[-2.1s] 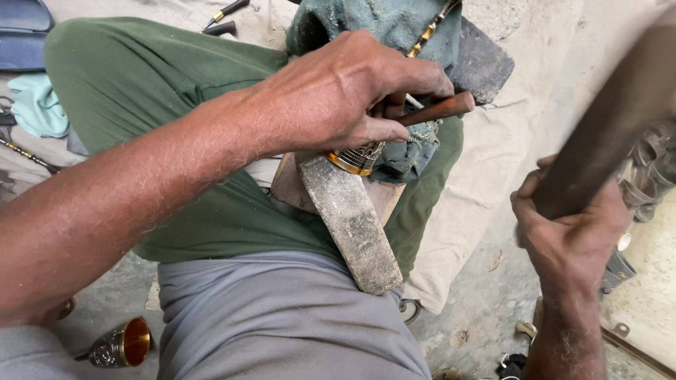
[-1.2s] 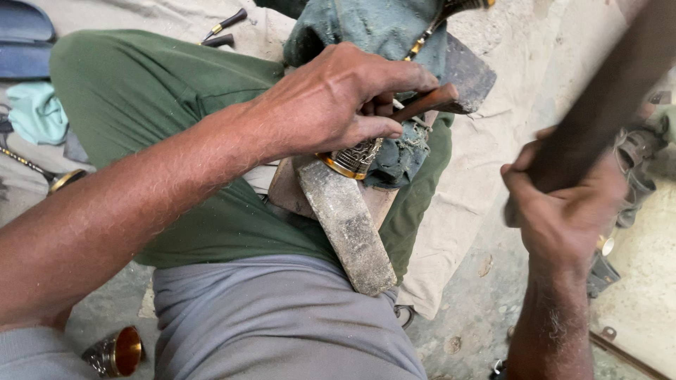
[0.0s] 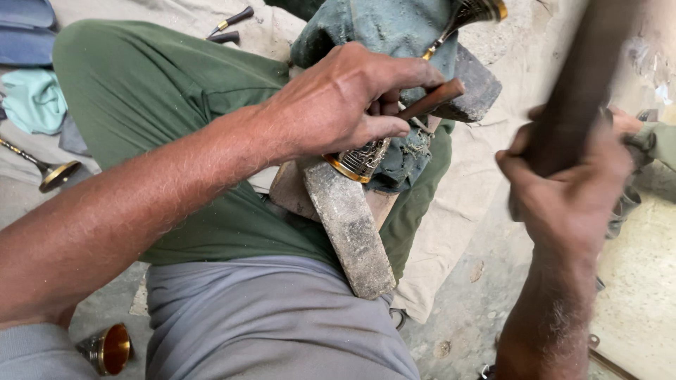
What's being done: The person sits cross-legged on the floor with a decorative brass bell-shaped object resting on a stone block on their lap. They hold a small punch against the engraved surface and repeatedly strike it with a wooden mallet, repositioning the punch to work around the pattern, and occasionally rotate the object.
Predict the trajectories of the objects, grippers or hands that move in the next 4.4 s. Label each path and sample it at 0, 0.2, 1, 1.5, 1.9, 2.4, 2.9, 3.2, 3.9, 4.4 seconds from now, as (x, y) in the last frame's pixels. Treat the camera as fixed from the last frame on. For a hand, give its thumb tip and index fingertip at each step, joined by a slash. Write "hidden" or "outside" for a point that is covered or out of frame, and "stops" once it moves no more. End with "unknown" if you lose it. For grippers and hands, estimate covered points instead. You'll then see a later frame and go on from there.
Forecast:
flat wooden mallet stick: (579, 90) (500, 95) (605, 123) (617, 177) (533, 126) (619, 204) (610, 159) (612, 190) (634, 224) (638, 223)
small brown-handled punch: (425, 102) (424, 102) (427, 98) (426, 98) (425, 100) (437, 102) (438, 116) (439, 120) (436, 119) (428, 119)
left hand: (408, 132)/(448, 75) (403, 130)/(437, 80) (408, 125)/(442, 71) (410, 127)/(445, 69) (409, 127)/(440, 76) (418, 134)/(448, 82) (416, 148)/(453, 100) (416, 149)/(447, 105) (416, 146)/(442, 102) (411, 151)/(436, 105)
right hand: (513, 150)/(542, 122) (518, 161)/(537, 135) (538, 184)/(548, 164) (556, 180)/(590, 146) (540, 190)/(565, 170) (573, 202)/(610, 182) (516, 203)/(558, 178) (536, 195)/(568, 183) (568, 208)/(575, 209) (604, 208)/(624, 196)

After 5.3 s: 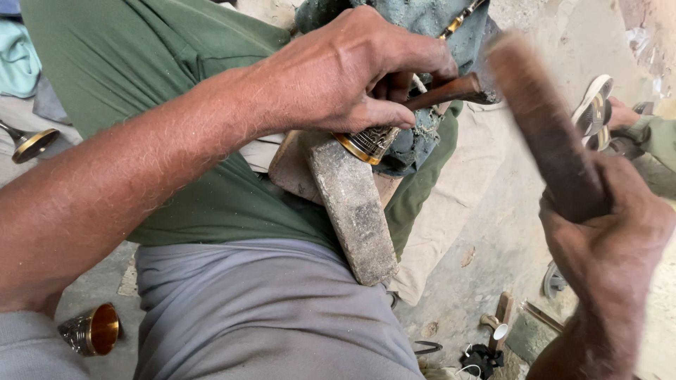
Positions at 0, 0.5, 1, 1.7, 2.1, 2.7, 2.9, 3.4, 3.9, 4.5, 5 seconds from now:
flat wooden mallet stick: (547, 132) (652, 168) (579, 55) (529, 87) (424, 100) (598, 151) (559, 124) (547, 117) (578, 124) (528, 105) (567, 116)
small brown-handled punch: (437, 95) (386, 58) (395, 69) (350, 52) (357, 96) (397, 73) (396, 86) (407, 86) stops
left hand: (407, 127)/(435, 79) (397, 102)/(379, 56) (400, 104)/(387, 64) (355, 88)/(362, 33) (340, 130)/(349, 82) (407, 106)/(400, 59) (408, 112)/(400, 75) (414, 116)/(421, 65) (414, 115)/(431, 56) (410, 113)/(426, 63) (407, 116)/(427, 55)
right hand: (549, 197)/(579, 177) (585, 168)/(609, 147) (610, 120)/(626, 93) (474, 172)/(489, 145) (387, 182)/(393, 133) (526, 180)/(535, 177) (548, 184)/(563, 170) (587, 192)/(607, 147) (584, 168)/(609, 144) (582, 161)/(604, 136) (574, 159)/(595, 129)

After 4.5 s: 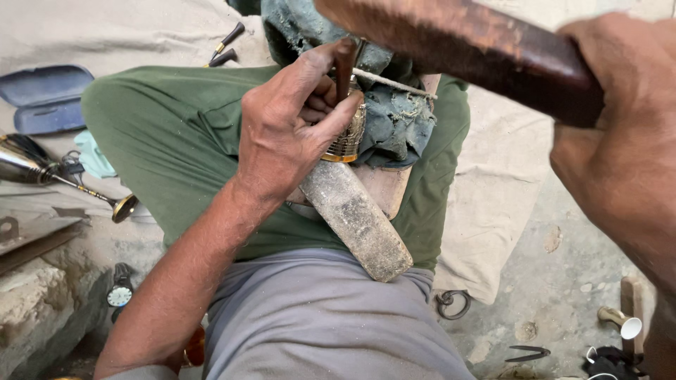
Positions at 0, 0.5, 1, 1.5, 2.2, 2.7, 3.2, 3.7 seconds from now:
flat wooden mallet stick: (475, 47) (538, 43) (583, 51) (645, 51) (580, 67) (523, 73) (612, 90) (601, 66)
small brown-handled punch: (343, 72) (343, 70) (346, 73) (348, 74) (346, 78) (344, 77) (346, 82) (278, 50)
left hand: (357, 98)/(342, 47) (356, 101)/(343, 38) (357, 99)/(346, 45) (358, 101)/(347, 48) (356, 102)/(350, 48) (359, 103)/(342, 62) (361, 107)/(343, 70) (317, 80)/(294, 48)
right hand: (570, 88)/(572, 51) (568, 88)/(569, 45) (571, 97)/(583, 43) (568, 97)/(590, 79) (588, 109)/(597, 81) (575, 120)/(585, 106) (584, 126)/(581, 103) (577, 95)/(600, 64)

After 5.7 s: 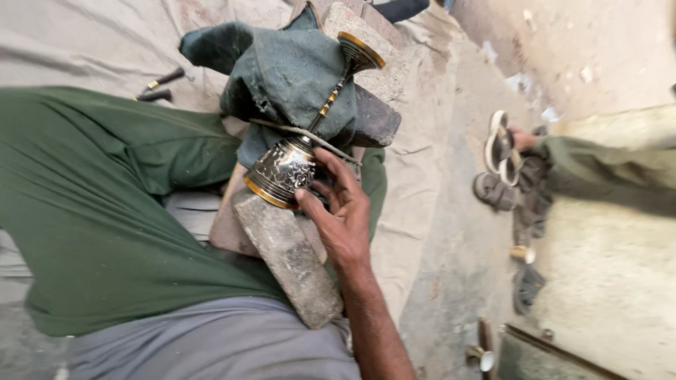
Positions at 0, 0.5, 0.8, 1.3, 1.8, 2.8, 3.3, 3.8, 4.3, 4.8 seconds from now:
flat wooden mallet stick: hidden hidden hidden (335, 276) (346, 240) (432, 209) (463, 183) (433, 134) (420, 153) (399, 222)
small brown-handled punch: hidden hidden outside (164, 330) (240, 235) (327, 127) (335, 135) (334, 137) (335, 137) (274, 119)
right hand: (298, 193)/(319, 150) (303, 189)/(319, 147) (274, 189)/(315, 148) (294, 199)/(321, 150) (333, 263)/(357, 218) (392, 254)/(415, 224) (430, 222)/(445, 194) (449, 207)/(448, 183) (439, 218)/(452, 188) (384, 236)/(384, 225)

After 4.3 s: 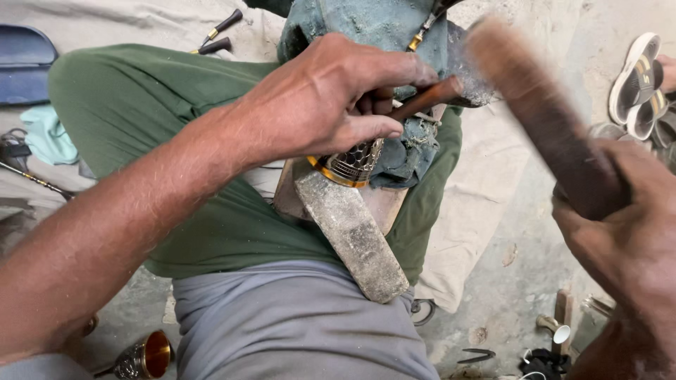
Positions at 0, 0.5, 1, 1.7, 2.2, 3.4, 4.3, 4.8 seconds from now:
flat wooden mallet stick: (544, 121) (489, 198) (590, 247) (561, 176) (604, 182) (537, 191) (511, 200) (506, 196)
small brown-handled punch: (423, 101) (346, 80) (394, 114) (412, 138) (414, 135) (420, 144) (424, 150) (425, 152)
left hand: (401, 129)/(441, 78) (357, 121)/(350, 82) (383, 145)/(403, 91) (394, 161)/(426, 118) (392, 161)/(423, 113) (397, 165)/(440, 119) (399, 167)/(451, 120) (399, 173)/(446, 138)
right hand: (548, 198)/(573, 159) (464, 206)/(464, 191) (492, 257)/(521, 212) (486, 236)/(518, 210) (501, 226)/(530, 203) (485, 234)/(507, 223) (481, 244)/(500, 238) (470, 247)/(493, 236)

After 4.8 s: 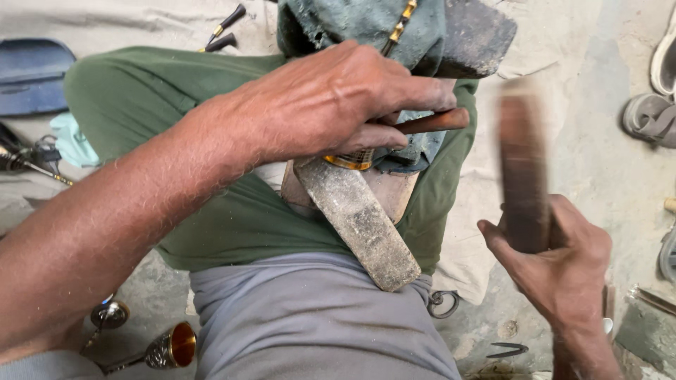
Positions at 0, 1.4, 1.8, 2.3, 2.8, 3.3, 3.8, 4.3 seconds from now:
flat wooden mallet stick: (523, 169) (554, 172) (637, 120) (530, 77) (645, 93) (662, 122) (553, 144) (557, 135)
small brown-handled punch: (428, 123) (422, 88) (425, 91) (433, 91) (432, 92) (436, 96) stops
left hand: (402, 149)/(449, 106) (410, 118)/(442, 59) (411, 119)/(434, 70) (414, 123)/(444, 65) (421, 132)/(449, 78) (416, 132)/(446, 74) (411, 135)/(447, 77) (410, 137)/(463, 80)
right hand: (489, 229)/(514, 217) (497, 217)/(515, 189) (539, 180)/(562, 161) (543, 144)/(554, 115) (546, 157)/(572, 141) (543, 175)/(566, 156) (533, 183)/(555, 170) (535, 188)/(552, 175)

